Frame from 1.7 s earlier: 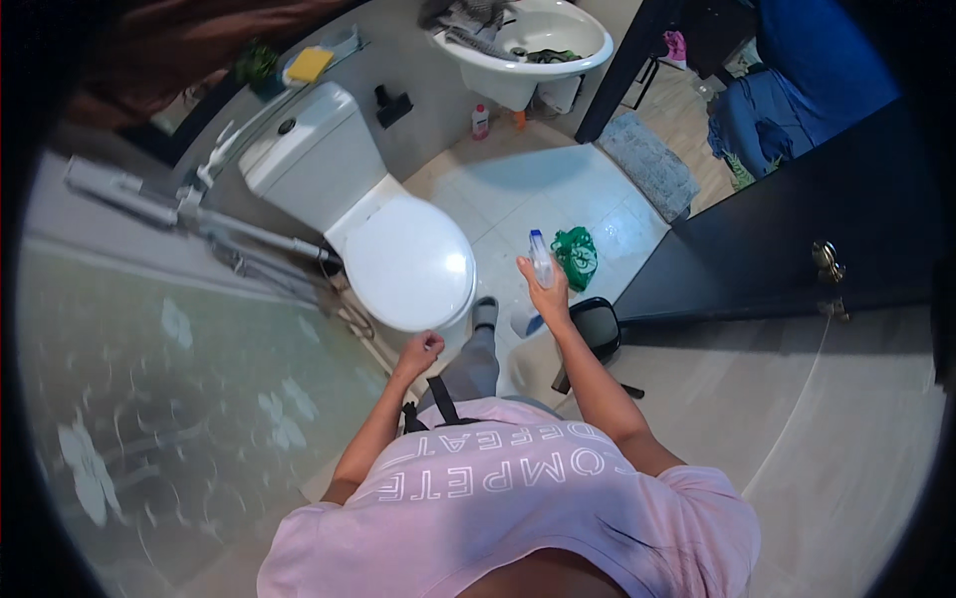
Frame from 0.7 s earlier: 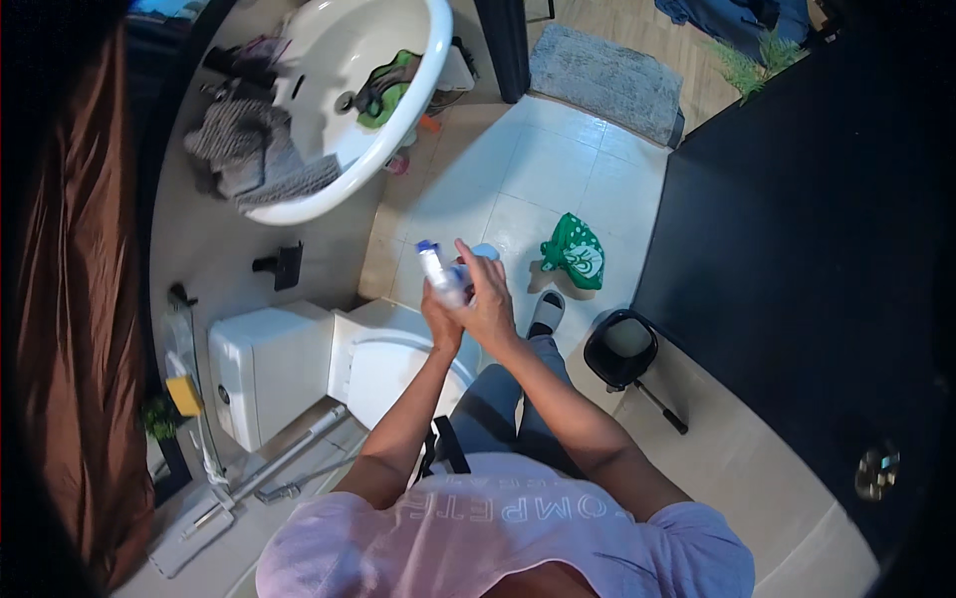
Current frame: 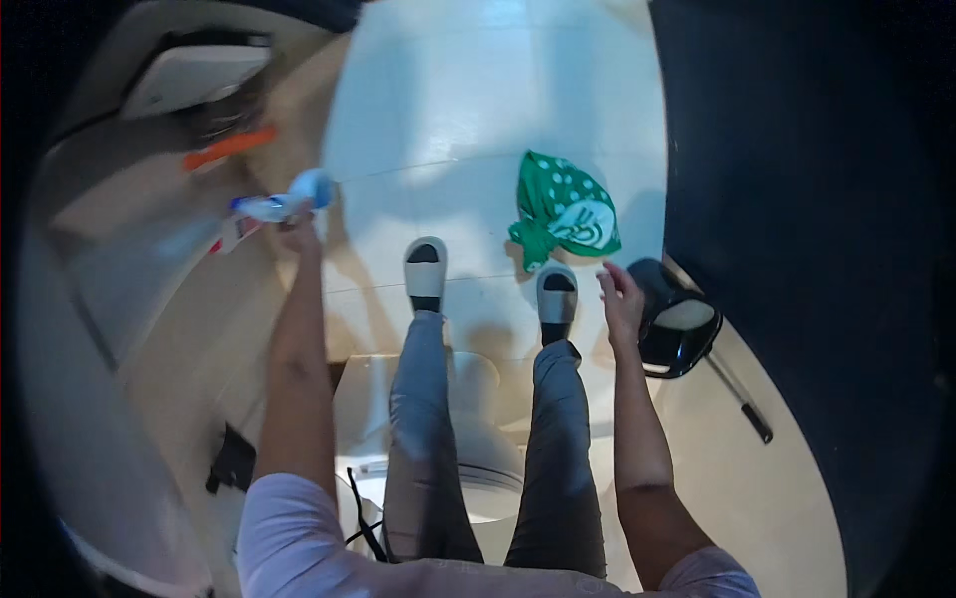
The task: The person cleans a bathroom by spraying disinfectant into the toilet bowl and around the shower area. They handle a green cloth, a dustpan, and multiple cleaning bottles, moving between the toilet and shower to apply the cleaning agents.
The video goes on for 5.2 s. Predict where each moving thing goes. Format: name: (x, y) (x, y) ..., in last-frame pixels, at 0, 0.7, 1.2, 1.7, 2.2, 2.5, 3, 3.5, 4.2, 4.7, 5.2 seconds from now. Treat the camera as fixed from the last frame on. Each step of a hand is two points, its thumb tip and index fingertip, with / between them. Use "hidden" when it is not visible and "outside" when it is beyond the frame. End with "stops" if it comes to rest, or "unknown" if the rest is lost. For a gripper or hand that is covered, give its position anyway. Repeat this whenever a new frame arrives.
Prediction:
white cleaner bottle with blue cap: (284, 202) (259, 178) (251, 194) (251, 194) (251, 194) hidden hidden hidden hidden hidden hidden
green polka-dot bag: (565, 209) (557, 209) (554, 216) (823, 548) hidden hidden hidden hidden hidden outside hidden
left hand: (303, 198)/(292, 205) (279, 181)/(268, 183) (538, 244)/(538, 215) outside/(782, 559) unknown
right hand: (604, 275)/(607, 266) (519, 256)/(548, 228) (581, 252)/(583, 230) (788, 550)/(845, 503) unknown

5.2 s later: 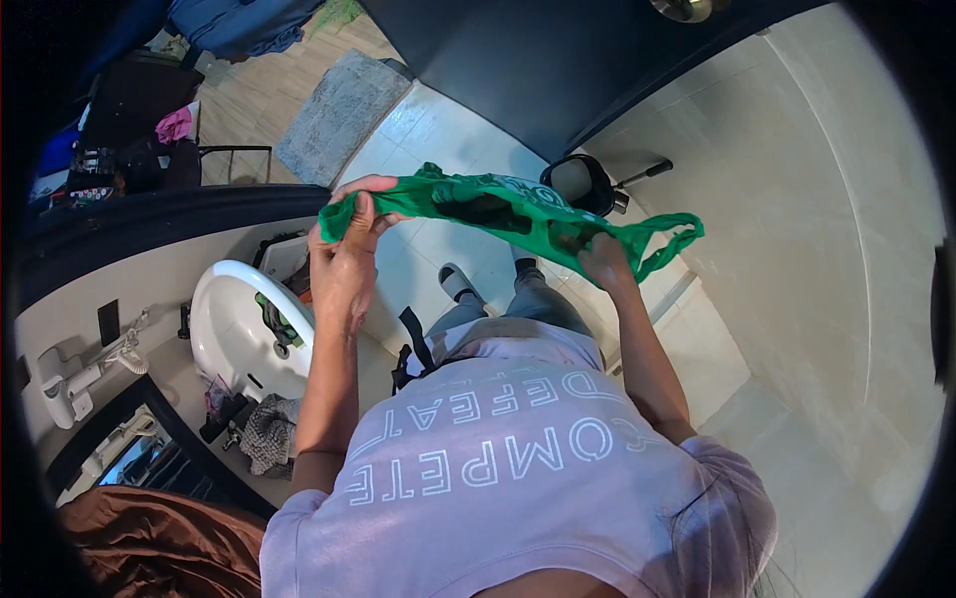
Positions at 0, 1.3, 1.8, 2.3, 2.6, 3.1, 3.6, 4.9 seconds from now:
green polka-dot bag: (508, 214) (386, 167) (320, 177) (353, 217) hidden hidden hidden hidden
white bleach bottle with red and blue label: hidden (505, 136) (504, 120) (571, 186) (727, 287) (765, 408) (779, 414) (737, 462)
red bottle cap: hidden (534, 132) (541, 127) (607, 176) (764, 255) (799, 405) (801, 403) (770, 463)
left hand: (364, 194)/(387, 183) (316, 181)/(320, 178) (288, 156)/(277, 150) (547, 202)/(579, 158) (714, 302)/(736, 272) (793, 401)/(801, 414) (802, 401)/(807, 403) (769, 466)/(769, 460)
right hand: (560, 244)/(584, 243) (519, 135)/(533, 122) (516, 120)/(539, 118) (569, 183)/(615, 190) (677, 296)/(721, 293) (731, 414)/(752, 389) (765, 409)/(771, 414) (734, 458)/(732, 468)

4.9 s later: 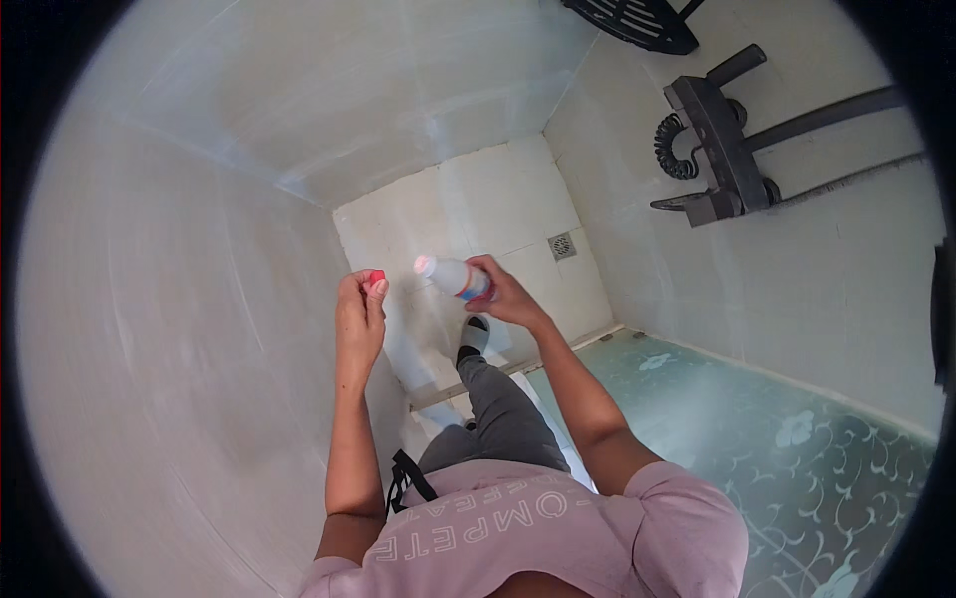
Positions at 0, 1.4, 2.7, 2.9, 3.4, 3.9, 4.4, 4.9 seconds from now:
white bleach bottle with red and blue label: (456, 278) (443, 185) (544, 145) (548, 156) (546, 174) (558, 170) (563, 173) (574, 210)
red bottle cap: (375, 280) hidden hidden hidden hidden hidden hidden (498, 278)
left hand: (382, 283)/(377, 284) (486, 288)/(485, 283) (485, 243)/(482, 239) (485, 250)/(482, 245) (490, 266)/(486, 258) (494, 271)/(489, 267) (498, 277)/(492, 268) (498, 280)/(492, 274)
right hand: (468, 311)/(468, 266) (440, 197)/(454, 190) (540, 147)/(551, 155) (542, 157)/(553, 167) (547, 165)/(546, 172) (559, 163)/(563, 174) (561, 170)/(561, 177) (575, 205)/(574, 212)

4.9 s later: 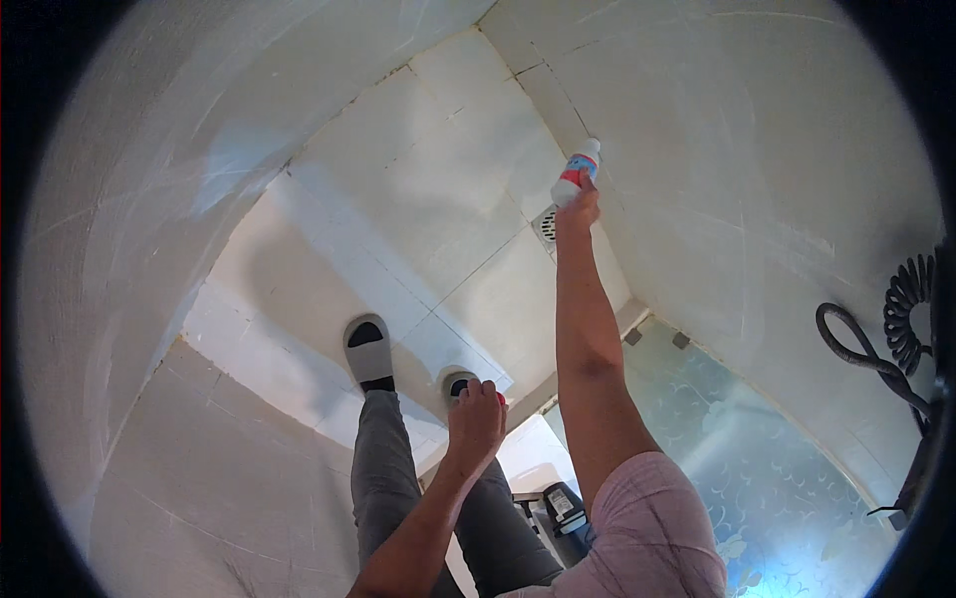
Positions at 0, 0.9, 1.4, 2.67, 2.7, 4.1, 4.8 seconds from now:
white bleach bottle with red and blue label: (577, 172) (561, 147) (568, 178) (598, 233) (598, 231) outside (252, 267)
red bottle cap: (500, 399) (504, 408) (501, 408) (508, 413) (509, 412) (300, 482) (390, 481)
left hand: (503, 404)/(488, 395) (508, 412)/(492, 399) (505, 415)/(491, 401) (515, 417)/(502, 404) (515, 416)/(502, 403) (312, 480)/(295, 472) (401, 482)/(390, 473)
right hand: (579, 166)/(574, 173) (547, 145)/(558, 149) (569, 162)/(572, 179) (609, 222)/(602, 227) (609, 222)/(602, 228) outside (259, 296)/(275, 255)

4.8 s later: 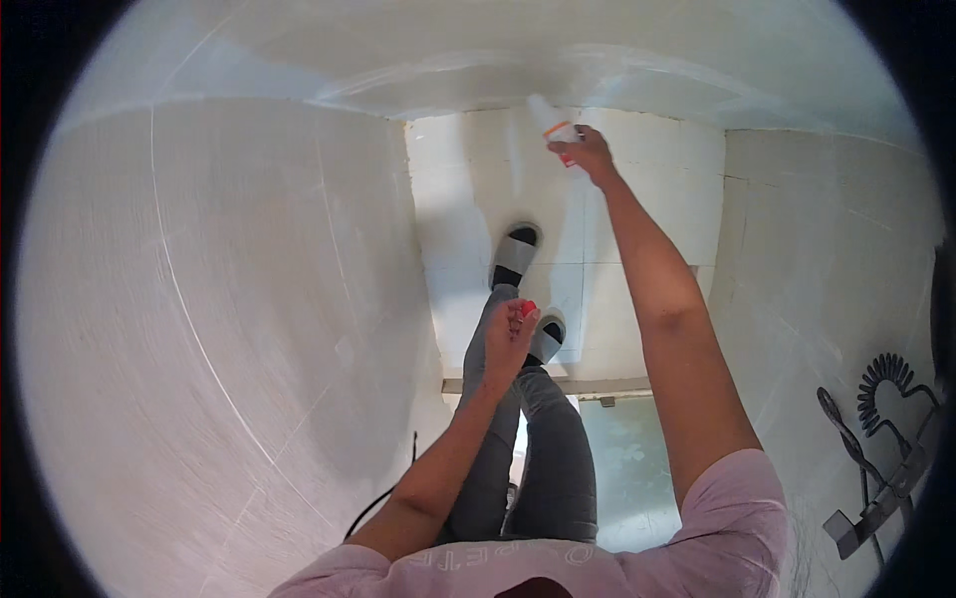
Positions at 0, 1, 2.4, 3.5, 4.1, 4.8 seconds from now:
white bleach bottle with red and blue label: (559, 132) (398, 122) (514, 126) (434, 186) (653, 185) (687, 187)
red bottle cap: (527, 309) hidden (530, 308) hidden (552, 330) (550, 320)
left hand: (538, 313)/(529, 306) (539, 321)/(530, 317) (537, 310)/(530, 306) (539, 336)/(529, 328) (561, 334)/(551, 327) (557, 327)/(550, 317)
right hand: (553, 146)/(570, 140) (407, 137)/(416, 117) (513, 137)/(528, 124) (440, 194)/(443, 181) (640, 190)/(659, 193) (683, 191)/(693, 189)

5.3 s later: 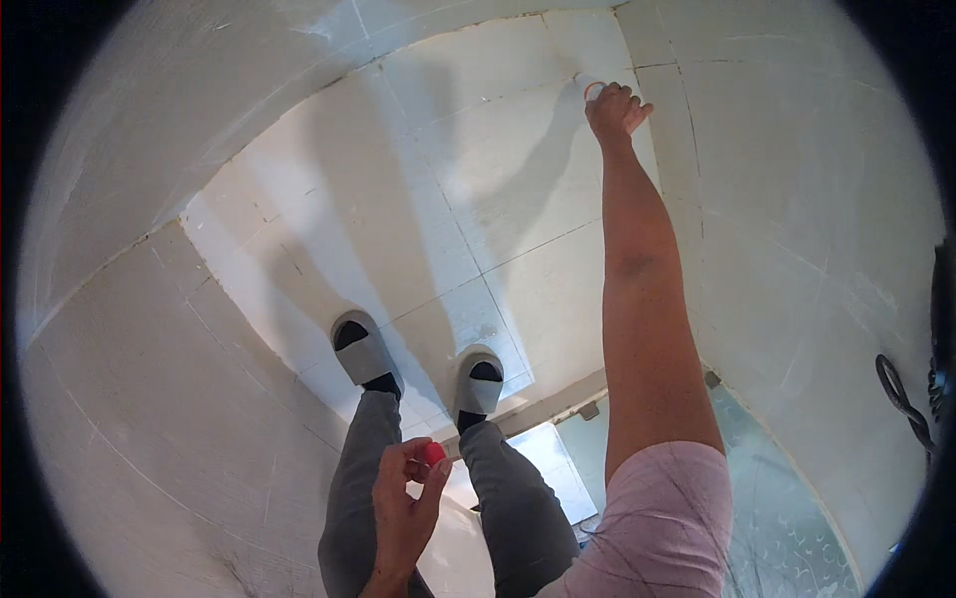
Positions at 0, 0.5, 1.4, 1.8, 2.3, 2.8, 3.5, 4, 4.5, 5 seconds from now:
white bleach bottle with red and blue label: (596, 94) (629, 194) (558, 265) (503, 290) (585, 247) (541, 273) (558, 353) (544, 346) (523, 311) (470, 290)
red bottle cap: (433, 453) (458, 460) (481, 460) (482, 458) (484, 460) (488, 475) (462, 571) (492, 520) (522, 489) (516, 486)
left hand: (449, 465)/(428, 448) (470, 468)/(454, 454) (493, 466)/(477, 455) (496, 464)/(477, 452) (498, 465)/(480, 454) (505, 480)/(492, 469) (470, 577)/(460, 563) (493, 522)/(491, 514) (526, 493)/(523, 484) (522, 489)/(520, 481)
right hand: (600, 105)/(611, 96) (628, 206)/(644, 191) (567, 277)/(573, 267) (509, 306)/(523, 287) (583, 262)/(597, 252) (542, 298)/(563, 276) (553, 375)/(582, 346) (543, 358)/(556, 335) (536, 318)/(538, 308) (483, 293)/(479, 277)

